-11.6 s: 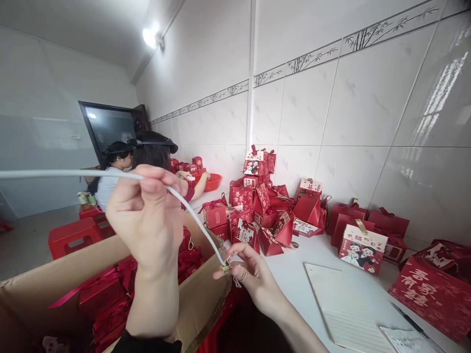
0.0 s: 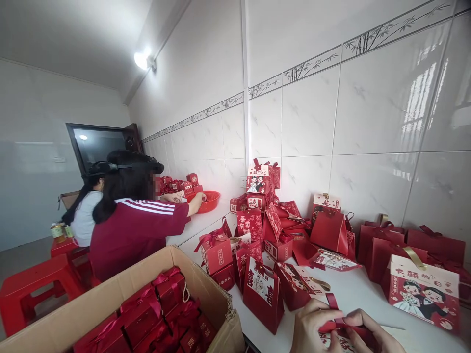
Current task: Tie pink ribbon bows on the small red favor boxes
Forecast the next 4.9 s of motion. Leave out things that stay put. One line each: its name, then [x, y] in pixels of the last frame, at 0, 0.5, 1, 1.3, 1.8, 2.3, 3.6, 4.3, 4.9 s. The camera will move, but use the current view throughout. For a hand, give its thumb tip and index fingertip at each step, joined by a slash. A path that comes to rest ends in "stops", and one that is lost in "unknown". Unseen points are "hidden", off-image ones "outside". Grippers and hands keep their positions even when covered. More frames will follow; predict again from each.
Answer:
red favor box with red ribbon loop: [339, 336] [346, 344] [345, 348] outside outside outside outside outside outside
left hand: [330, 341]/[340, 313] [333, 332]/[345, 313] [334, 327]/[343, 316] [336, 325]/[336, 308] [335, 324]/[334, 329] [333, 322]/[333, 330] [336, 323]/[333, 330] [332, 323]/[332, 330] [322, 351]/[311, 321]

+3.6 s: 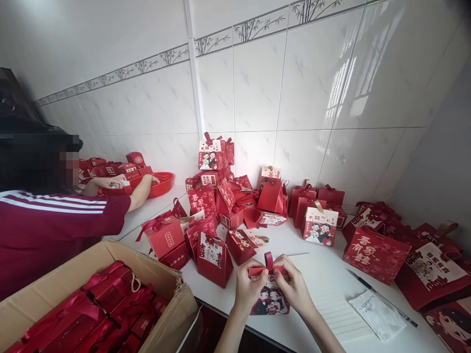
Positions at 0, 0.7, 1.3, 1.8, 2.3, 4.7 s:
red favor box with red ribbon loop: [269, 291] [269, 293] [273, 292] [282, 251] [227, 226] [229, 250]
left hand: [267, 268]/[265, 274] [265, 269]/[264, 274] [258, 291]/[252, 272] [256, 299]/[262, 300] [253, 301]/[260, 301] [258, 293]/[261, 295]
right hand: [275, 267]/[276, 278] [274, 267]/[275, 277] [280, 271]/[276, 272] [287, 231]/[285, 229] [230, 210]/[232, 209] [246, 292]/[244, 284]

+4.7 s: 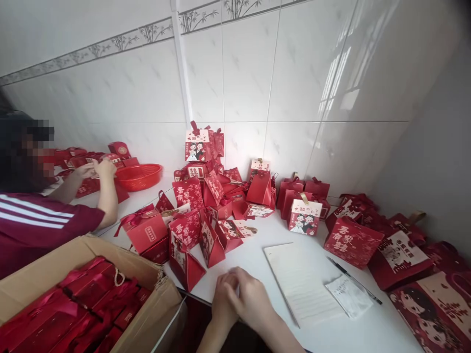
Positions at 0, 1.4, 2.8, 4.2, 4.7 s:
red favor box with gold ribbon loop: [230, 233] [227, 221] [259, 297] stops
left hand: [241, 283]/[244, 284] [235, 224]/[241, 218] [259, 265]/[252, 257] [250, 275]/[261, 255] [252, 277]/[260, 254]
right hand: [229, 283]/[227, 275] [291, 310]/[294, 289] [262, 264]/[258, 272] [262, 276]/[258, 276] [262, 278]/[256, 277]

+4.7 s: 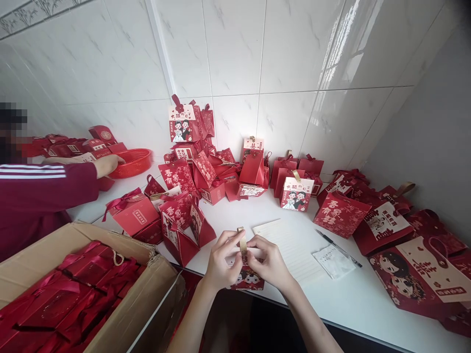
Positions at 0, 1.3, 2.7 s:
red favor box with gold ribbon loop: [247, 271] [245, 272] [243, 236]
left hand: [239, 252]/[246, 231] [239, 251]/[247, 233] [237, 270]/[241, 273]
right hand: [249, 253]/[244, 252] [250, 253]/[245, 255] [253, 253]/[258, 245]

